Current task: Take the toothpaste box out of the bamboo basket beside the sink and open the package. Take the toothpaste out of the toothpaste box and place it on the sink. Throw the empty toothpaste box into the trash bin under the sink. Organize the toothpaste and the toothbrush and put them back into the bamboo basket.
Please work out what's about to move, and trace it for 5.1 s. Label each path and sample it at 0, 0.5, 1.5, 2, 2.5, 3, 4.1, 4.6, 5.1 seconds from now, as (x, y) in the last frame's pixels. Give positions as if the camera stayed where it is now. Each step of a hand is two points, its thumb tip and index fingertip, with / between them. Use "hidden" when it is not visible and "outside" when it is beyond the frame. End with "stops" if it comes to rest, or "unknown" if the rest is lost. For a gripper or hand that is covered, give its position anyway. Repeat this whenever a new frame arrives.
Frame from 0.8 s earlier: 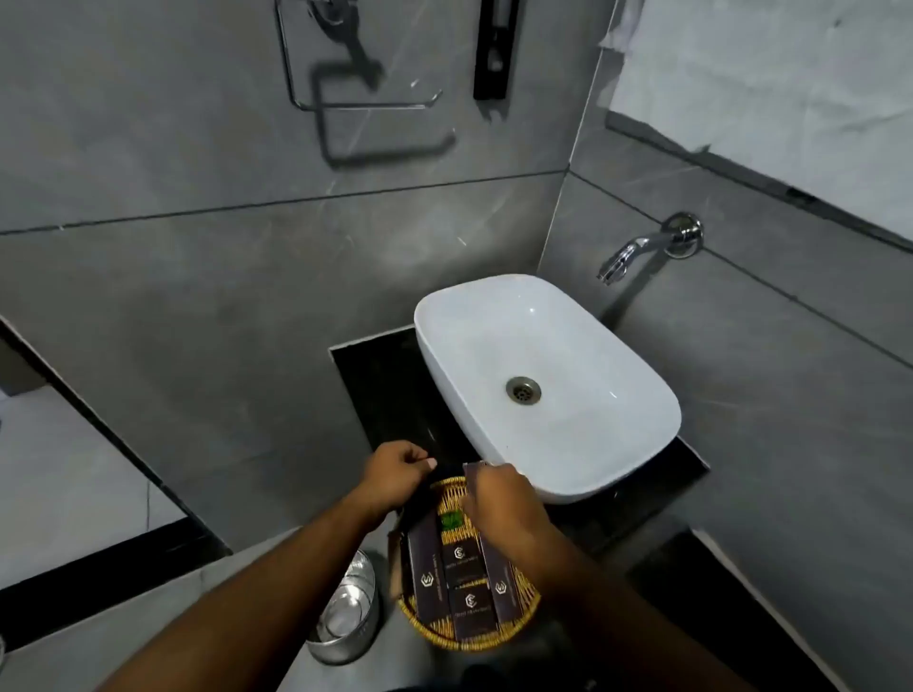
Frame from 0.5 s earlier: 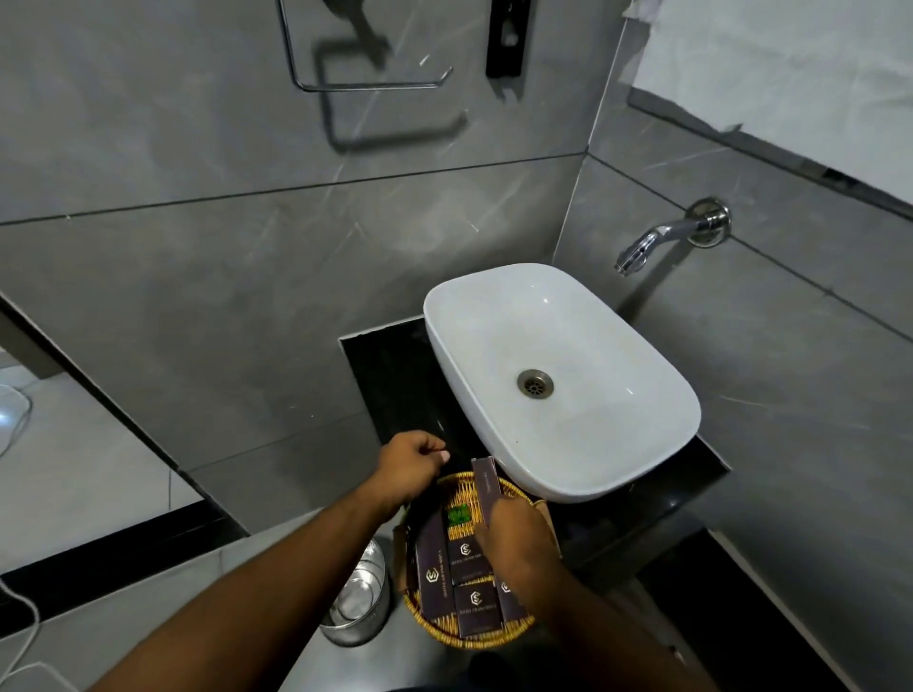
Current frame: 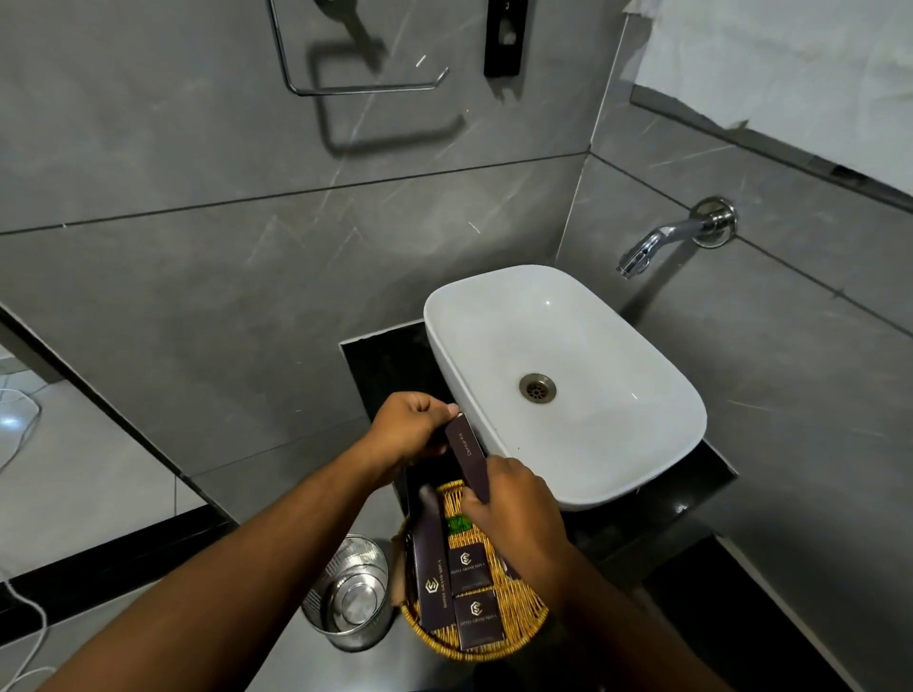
long dark brown toothpaste box: (482, 489) (469, 494) (402, 449) (412, 378) (404, 386) (333, 436) (329, 576) (365, 579) (365, 579)
small red and blue toothpaste tube: hidden hidden hidden hidden hidden (540, 400) (454, 502) (468, 498) (514, 499)
white toothbrush: hidden hidden hidden hidden hidden (487, 401) (451, 533) (460, 549) (500, 552)
left hand: (456, 406)/(456, 425) (471, 447)/(469, 456) (469, 421)/(468, 428) (462, 419)/(436, 407) (459, 435)/(447, 408) (389, 426)/(383, 410) (331, 569)/(301, 555) (485, 530)/(466, 532) (509, 567)/(502, 562)
right hand: (461, 484)/(481, 470) (455, 467)/(474, 463) (496, 399)/(481, 384) (481, 407)/(452, 412) (475, 411)/(452, 429) (556, 350)/(546, 389) (420, 467)/(442, 475) (434, 448)/(463, 456) (467, 453)/(486, 419)

